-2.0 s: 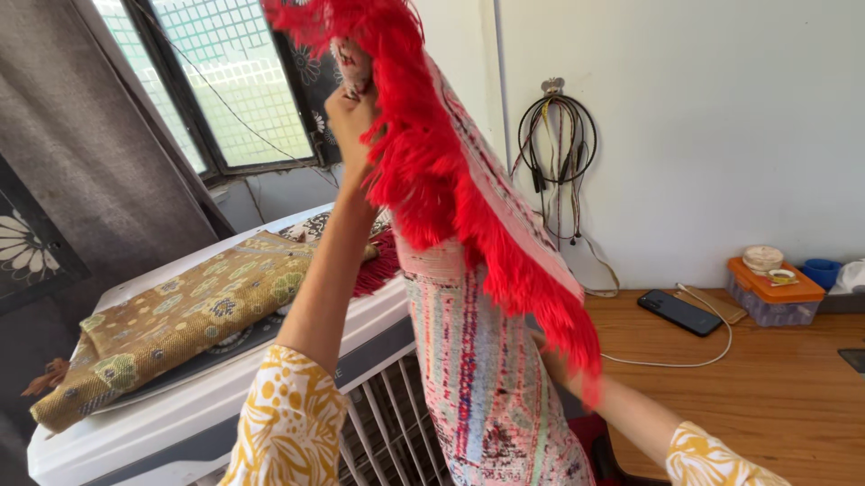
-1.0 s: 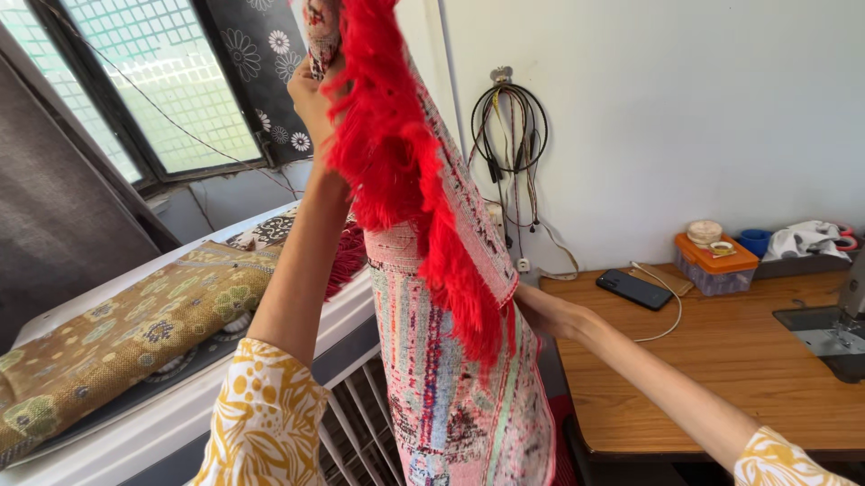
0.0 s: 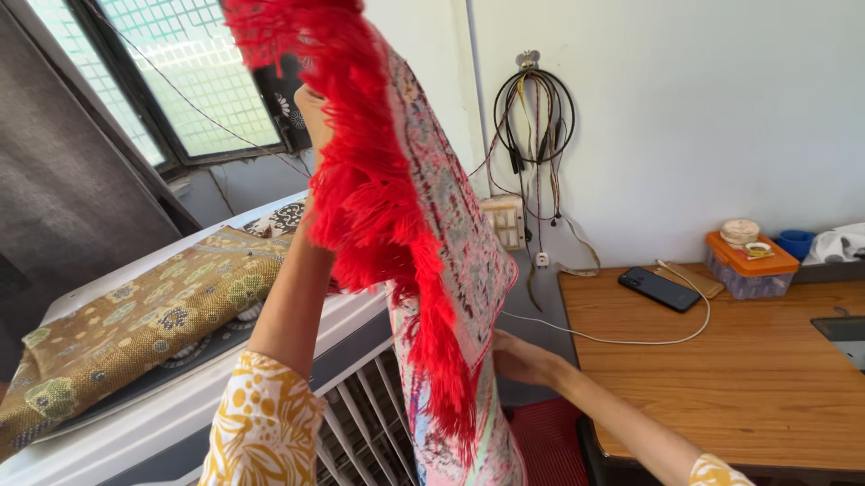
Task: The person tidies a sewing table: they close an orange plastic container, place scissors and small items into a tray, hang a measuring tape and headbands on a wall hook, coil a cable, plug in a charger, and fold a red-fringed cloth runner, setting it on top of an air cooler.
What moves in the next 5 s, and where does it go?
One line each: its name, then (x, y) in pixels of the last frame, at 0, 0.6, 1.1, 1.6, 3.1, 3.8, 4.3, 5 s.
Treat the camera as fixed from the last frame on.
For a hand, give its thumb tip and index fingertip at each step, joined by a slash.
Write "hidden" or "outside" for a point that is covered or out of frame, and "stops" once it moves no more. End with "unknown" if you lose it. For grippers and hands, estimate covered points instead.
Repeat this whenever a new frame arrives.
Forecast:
pink cloth runner with red fringe: (426, 263) (392, 279) (438, 295) (505, 280) (542, 271) (639, 150) (710, 325) (685, 394)
left hand: (331, 116)/(334, 114) (302, 193)/(312, 177) (254, 157)/(275, 133) (315, 194)/(375, 186) (439, 145)/(442, 143) (536, 11)/(538, 14) (609, 293)/(619, 302) (606, 391)/(579, 343)
right hand: (486, 339)/(462, 331) (472, 321)/(449, 320) (555, 255)/(544, 234) (609, 144)/(587, 144) (694, 132)/(692, 101) outside outside (762, 372)/(770, 367)

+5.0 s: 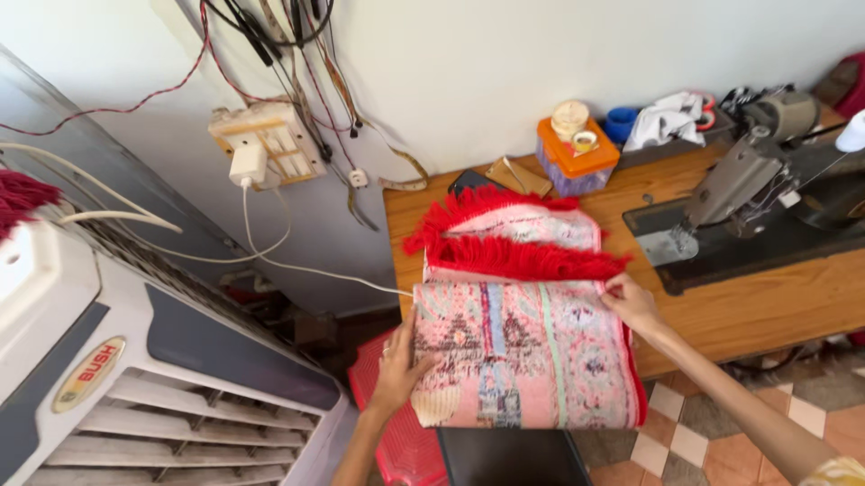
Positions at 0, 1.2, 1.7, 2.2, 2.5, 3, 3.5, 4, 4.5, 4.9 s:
pink cloth runner with red fringe: (520, 331) (499, 295) (503, 224) (498, 220) (501, 222) (502, 225) (495, 224) (397, 189) outside hidden
left hand: (437, 354)/(408, 304) (407, 333)/(411, 313) (394, 216)/(397, 215) (444, 235)/(397, 229) (443, 235)/(398, 240) (436, 229)/(411, 251) (417, 229)/(415, 241) (268, 233)/(276, 226) outside unknown
right hand: (595, 286)/(603, 278) (571, 343)/(546, 312) (545, 196)/(531, 176) (496, 230)/(498, 197) (498, 230)/(500, 201) (572, 223)/(578, 232) (571, 211)/(568, 218) (510, 134)/(502, 130) (110, 52)/(132, 72) outside

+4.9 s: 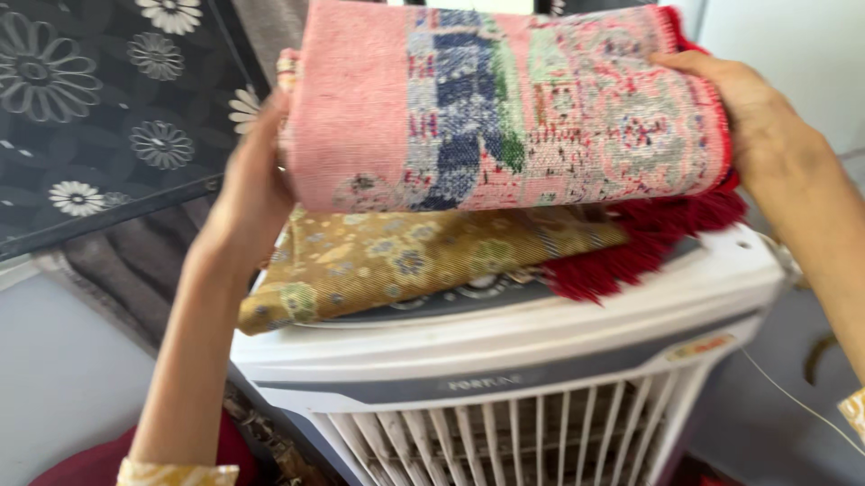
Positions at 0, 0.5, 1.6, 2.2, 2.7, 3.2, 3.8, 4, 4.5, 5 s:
pink cloth runner with red fringe: (500, 111) (577, 79) (572, 156) (587, 154) (590, 155) (584, 145) stops
folded golden floral mat: (406, 257) (400, 248) (425, 222) (412, 175) (412, 175) (412, 175) (412, 175) (412, 175) hidden hidden
left hand: (281, 97)/(328, 87) (330, 241)/(295, 232) (365, 181)/(344, 175) (516, 155)/(521, 133) (522, 164)/(524, 134) (537, 156)/(533, 138) (584, 199)/(584, 169) (621, 221)/(627, 192) outside outside
right hand: (661, 58)/(646, 60) (684, 78)/(673, 68) (656, 179)/(658, 218) (533, 142)/(534, 121) (562, 125)/(567, 117) (646, 133)/(644, 129) (680, 190)/(669, 178) (739, 218)/(721, 206) outside outside

